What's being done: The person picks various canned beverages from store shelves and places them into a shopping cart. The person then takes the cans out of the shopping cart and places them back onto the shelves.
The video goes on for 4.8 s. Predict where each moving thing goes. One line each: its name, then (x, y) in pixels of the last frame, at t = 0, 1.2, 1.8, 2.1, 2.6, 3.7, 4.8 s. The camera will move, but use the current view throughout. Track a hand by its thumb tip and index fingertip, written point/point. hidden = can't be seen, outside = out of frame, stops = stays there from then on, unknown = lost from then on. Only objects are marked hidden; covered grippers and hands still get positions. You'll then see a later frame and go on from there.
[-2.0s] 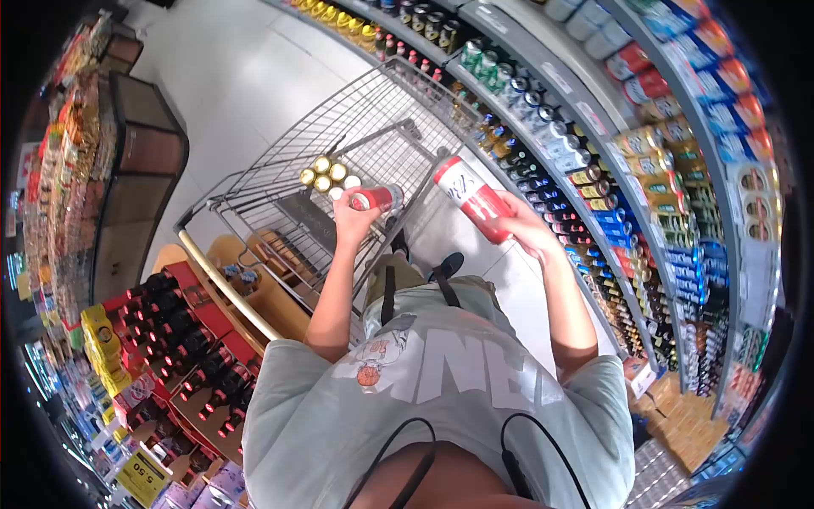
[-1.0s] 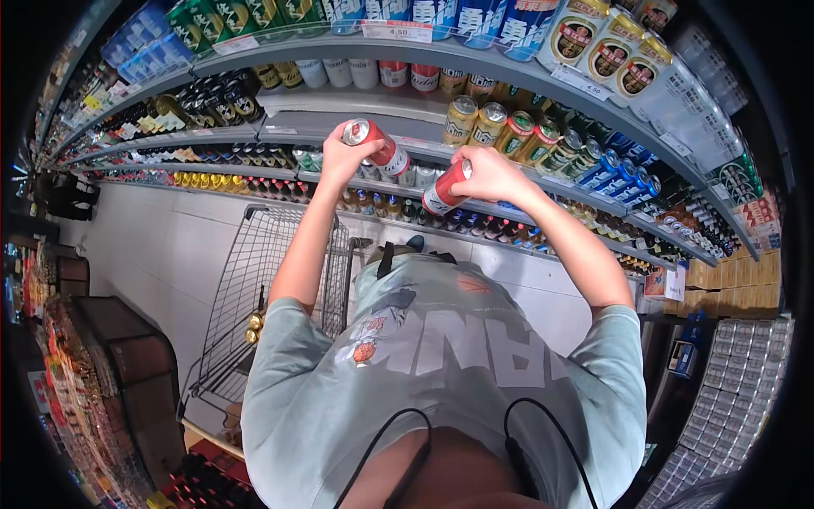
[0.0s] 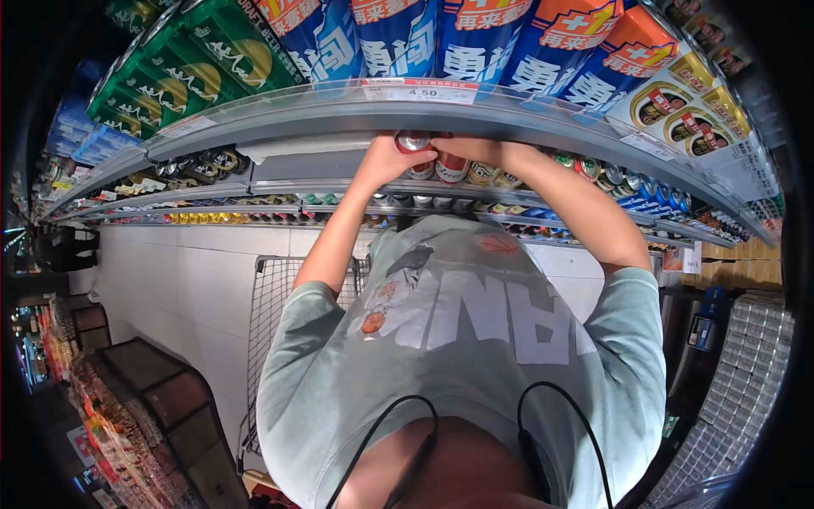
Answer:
white beer can with blue rim: (317, 358) (317, 358) (317, 358) (317, 358) (317, 358) (317, 358) (307, 344)
left hand: (430, 151)/(425, 127) (410, 137)/(417, 131) (388, 151)/(386, 139) (359, 289)/(339, 284) (365, 387)/(361, 395) (310, 381)/(296, 389) (298, 378)/(288, 383)
right hand: (435, 141)/(440, 125) (446, 164)/(446, 128) (443, 157)/(451, 112) (526, 211)/(519, 222) (501, 330)/(501, 355) (300, 379)/(294, 367) (291, 361)/(292, 344)

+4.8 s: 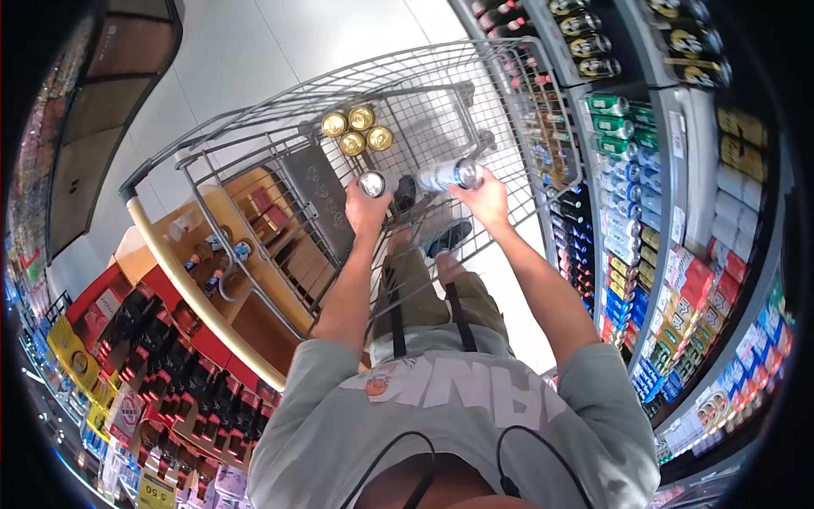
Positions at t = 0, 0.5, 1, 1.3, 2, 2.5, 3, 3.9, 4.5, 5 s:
white beer can with blue rim: (371, 186) (544, 200) (675, 265) (707, 253) (701, 218) (695, 222) stops
white beer can with blue rim: (450, 176) (612, 270) (666, 325) (696, 302) (698, 244) (690, 244) (696, 247) stops
left hand: (388, 191)/(358, 178) (573, 238)/(562, 219) (698, 310)/(721, 274) (717, 295)/(741, 268) (714, 247)/(726, 234) (716, 246)/(716, 228) (724, 240)/(723, 229) (488, 226)/(491, 229) (379, 215)/(362, 205) (366, 156)/(334, 145)
right hand: (451, 189)/(467, 171) (634, 325)/(653, 306) (673, 374)/(690, 355) (702, 349)/(718, 335) (717, 277)/(727, 261) (709, 271)/(724, 259) (722, 282)/(722, 267) (620, 326)/(615, 325) (583, 307)/(581, 300) (426, 195)/(431, 171)

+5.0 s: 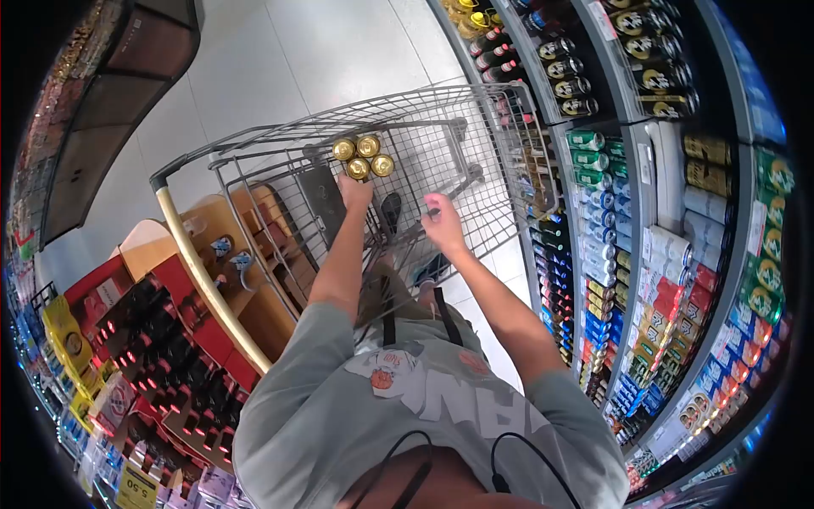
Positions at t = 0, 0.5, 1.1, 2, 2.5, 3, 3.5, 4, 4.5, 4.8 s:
gold beer can: (357, 169) (359, 168) (366, 183) (512, 244) (642, 262) (694, 208) (679, 200) stops
gold beer can: (382, 167) (381, 166) (394, 174) (580, 292) (637, 334) (696, 257) (673, 221) stops
left hand: (371, 181)/(343, 170) (368, 172)/(343, 162) (376, 188)/(351, 177) (519, 259)/(512, 228) (656, 284)/(657, 248) (703, 232)/(707, 201) (690, 224)/(691, 198) (693, 220)/(693, 192) (568, 247)/(568, 243) (493, 295)/(496, 290)
right hand: (424, 217)/(428, 197) (375, 180)/(384, 149) (389, 186)/(406, 166) (601, 323)/(606, 308) (643, 365)/(657, 350) (707, 284)/(713, 271) (689, 237)/(700, 221) (696, 248)/(708, 236) (671, 506)/(669, 501) (638, 499)/(637, 496)

